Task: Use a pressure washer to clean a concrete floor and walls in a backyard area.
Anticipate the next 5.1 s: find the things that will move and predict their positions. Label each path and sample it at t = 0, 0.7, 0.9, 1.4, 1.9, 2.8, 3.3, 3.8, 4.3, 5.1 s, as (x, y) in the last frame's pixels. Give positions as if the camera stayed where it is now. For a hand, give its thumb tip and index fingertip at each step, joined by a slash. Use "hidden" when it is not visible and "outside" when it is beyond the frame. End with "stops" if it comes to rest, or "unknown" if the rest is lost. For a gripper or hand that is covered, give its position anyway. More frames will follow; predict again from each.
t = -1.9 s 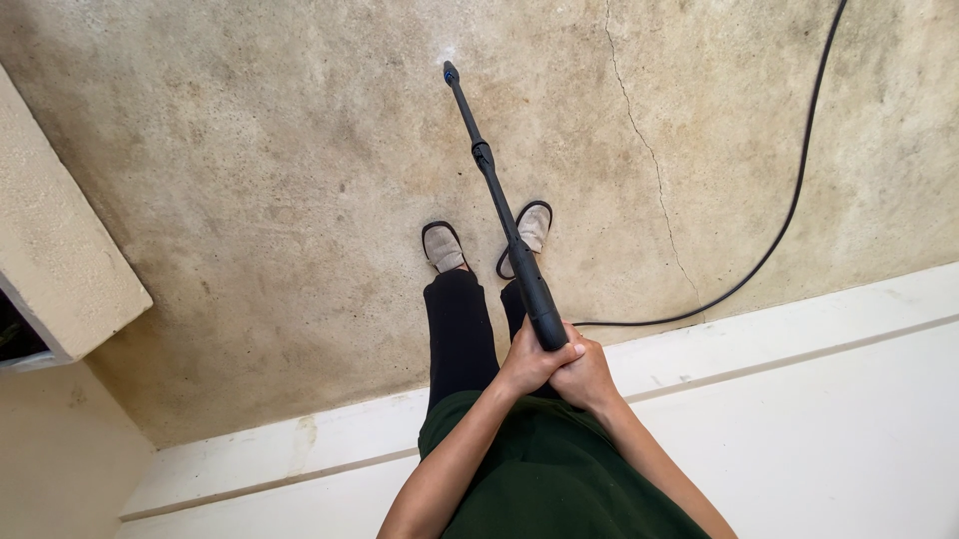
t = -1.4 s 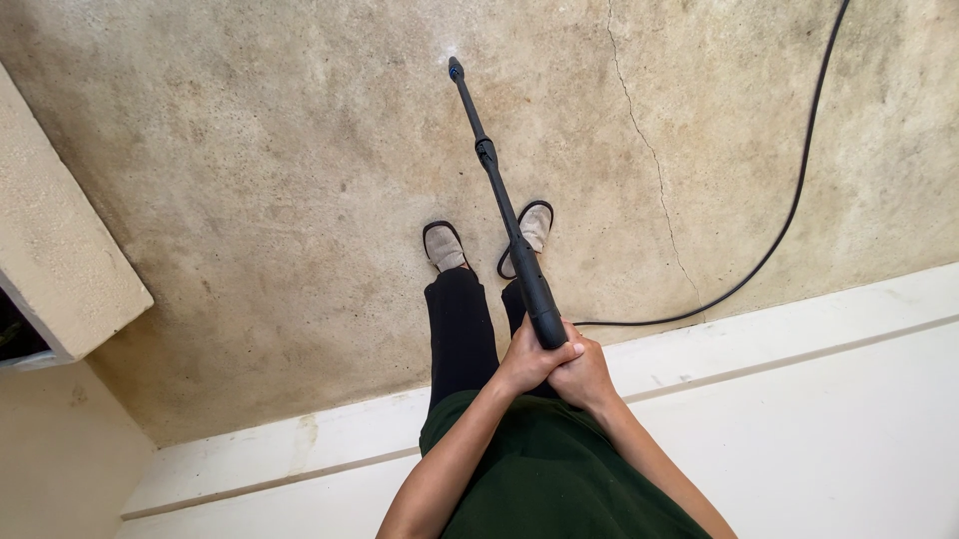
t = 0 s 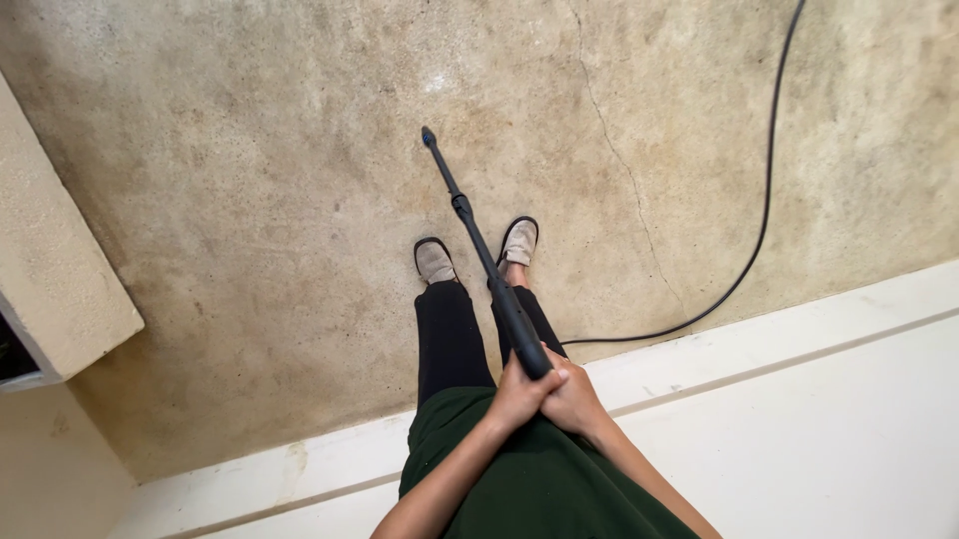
black pressure washer spray gun: (485, 258) (517, 281) (535, 282) (607, 201) (668, 70) (569, 154) (533, 201) (512, 222) (555, 224) (846, 242)
left hand: (563, 373)/(540, 343) (543, 383)/(532, 356) (529, 381)/(522, 357) (506, 286)/(498, 266) (455, 150)/(444, 148) (391, 162)/(382, 154) (402, 212)/(395, 200) (541, 305)/(523, 295) (590, 363)/(575, 328) (855, 330)/(822, 306)
right hand: (539, 385)/(533, 340) (556, 394)/(555, 368) (566, 386)/(567, 368) (626, 294)/(620, 278) (701, 166)/(694, 154) (613, 250)/(607, 243) (562, 319)/(559, 309) (543, 345)/(543, 331) (560, 352)/(563, 331) (814, 318)/(813, 305)

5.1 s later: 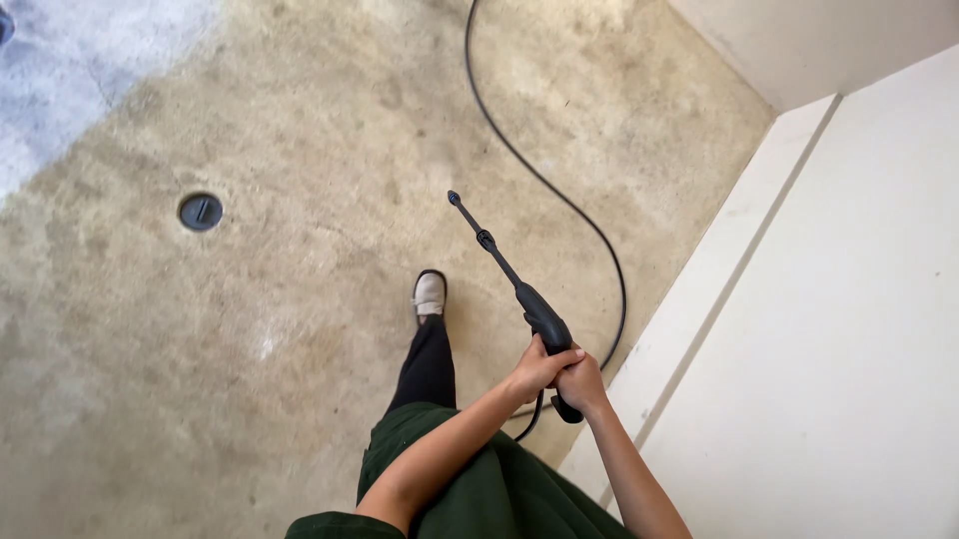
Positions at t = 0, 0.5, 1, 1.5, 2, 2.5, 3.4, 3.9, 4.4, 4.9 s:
black pressure washer spray gun: (524, 293) (548, 118) (609, 23) outside outside outside outside outside outside outside
left hand: (580, 351)/(562, 340) (606, 160)/(586, 158) (664, 46)/(643, 58) outside/(619, 1) outside outside outside outside outside outside
right hand: (550, 363)/(547, 351) (579, 179)/(577, 163) (640, 72)/(635, 63) outside outside outside outside outside outside outside

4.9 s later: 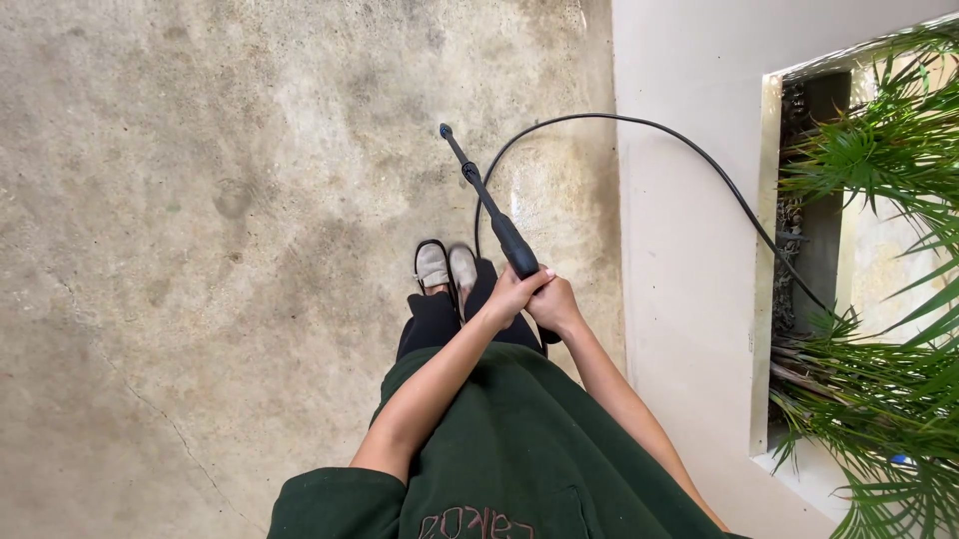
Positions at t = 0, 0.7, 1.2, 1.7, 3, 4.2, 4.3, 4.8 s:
black pressure washer spray gun: (501, 225) (503, 240) (559, 255) (607, 298) (568, 372) (506, 399) (502, 396) (489, 420)
left hand: (551, 273)/(549, 273) (553, 286)/(547, 279) (616, 312)/(602, 307) (661, 337)/(652, 337) (636, 414)/(617, 401) (574, 452)/(559, 437) (572, 454)/(555, 437) (558, 465)/(549, 455)
right hand: (518, 286)/(521, 272) (523, 301)/(525, 288) (585, 317)/(586, 304) (632, 357)/(630, 337) (612, 434)/(608, 408) (547, 470)/(547, 442) (544, 475)/(544, 442) (532, 485)/(530, 461)

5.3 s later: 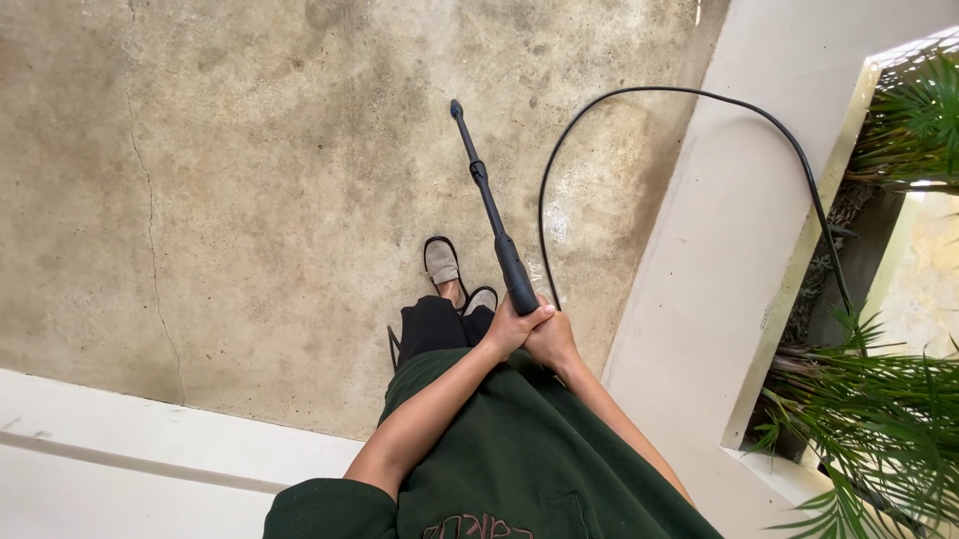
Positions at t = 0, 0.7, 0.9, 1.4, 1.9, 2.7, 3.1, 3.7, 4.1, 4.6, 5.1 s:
black pressure washer spray gun: (499, 228) (459, 288) (416, 274) (324, 273) (302, 266) (276, 270) (274, 271) (247, 261) (227, 244) (220, 176) (215, 68)
left hand: (550, 306)/(538, 297) (515, 349)/(507, 340) (463, 340)/(458, 329) (372, 330)/(374, 325) (342, 333)/(348, 321) (327, 337)/(332, 327) (324, 336)/(329, 322) (300, 331)/(305, 323) (276, 311)/(283, 305) (273, 258)/(276, 249) (260, 152)/(264, 151)
right hand: (516, 319)/(523, 294) (485, 362)/(487, 340) (431, 353)/(439, 330) (338, 345)/(349, 321) (311, 348)/(322, 321) (297, 353)/(307, 324) (285, 355)/(297, 324) (269, 348)/(276, 318) (255, 326)/(263, 294) (245, 271)/(255, 244) (223, 158)/(238, 133)

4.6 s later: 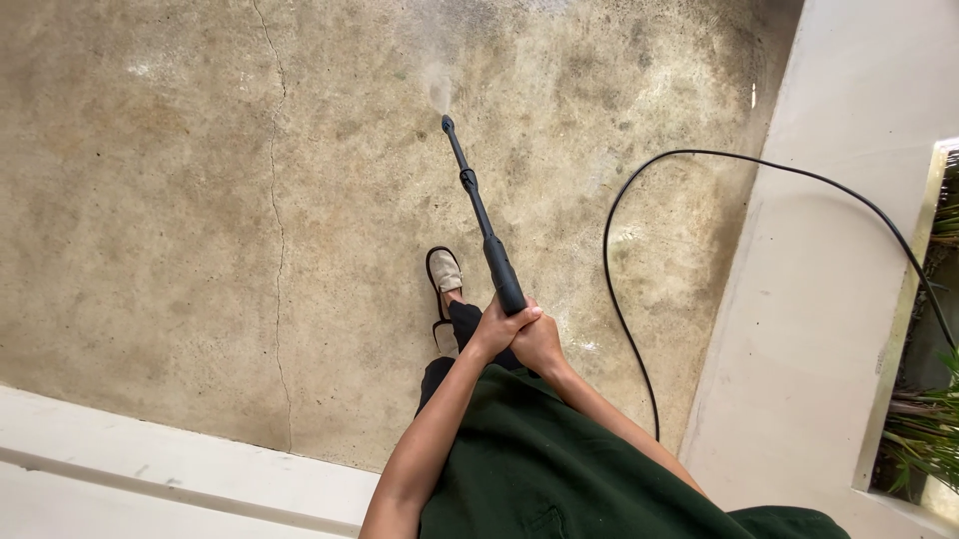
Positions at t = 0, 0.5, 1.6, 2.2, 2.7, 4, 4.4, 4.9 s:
black pressure washer spray gun: (490, 238) (481, 152) (376, 139) (372, 144) (363, 160) (360, 183) stops
left hand: (538, 308)/(528, 299) (520, 219)/(511, 218) (387, 226)/(383, 217) (369, 227)/(367, 221) (366, 235)/(364, 233) (370, 254)/(368, 249) stops
right hand: (509, 319)/(511, 295) (491, 224)/(497, 203) (353, 220)/(371, 210) (330, 220)/(355, 208) (330, 230)/(352, 218) (336, 253)/(353, 245) stops

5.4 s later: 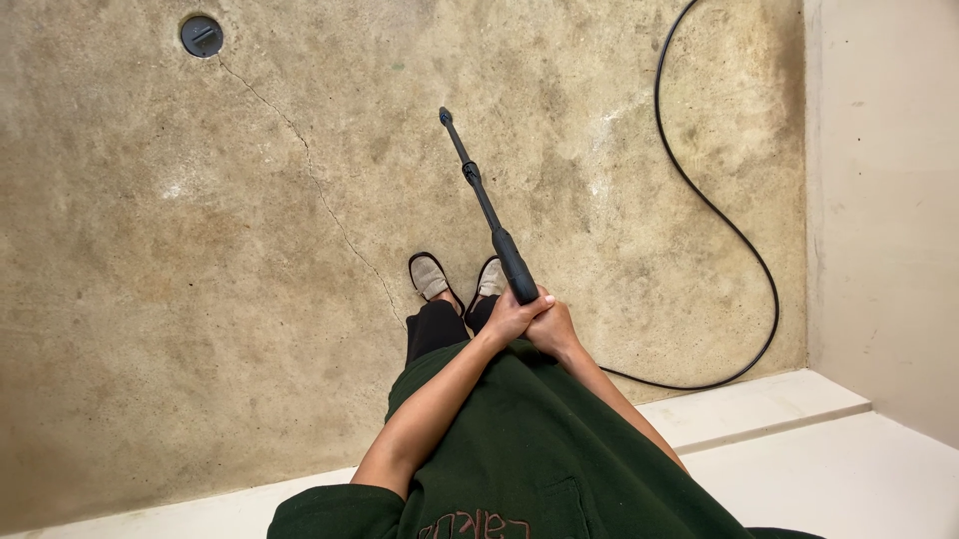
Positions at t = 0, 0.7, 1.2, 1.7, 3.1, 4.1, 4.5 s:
black pressure washer spray gun: (496, 226) (496, 237) (484, 252) (393, 293) (100, 238) outside outside
left hand: (551, 297)/(539, 289) (560, 304)/(544, 296) (552, 319)/(538, 312) (458, 348)/(448, 336) (188, 291)/(196, 289) outside outside
right hand: (519, 312)/(524, 288) (527, 321)/(529, 299) (522, 335)/(522, 310) (429, 368)/(427, 342) (152, 318)/(155, 295) outside outside

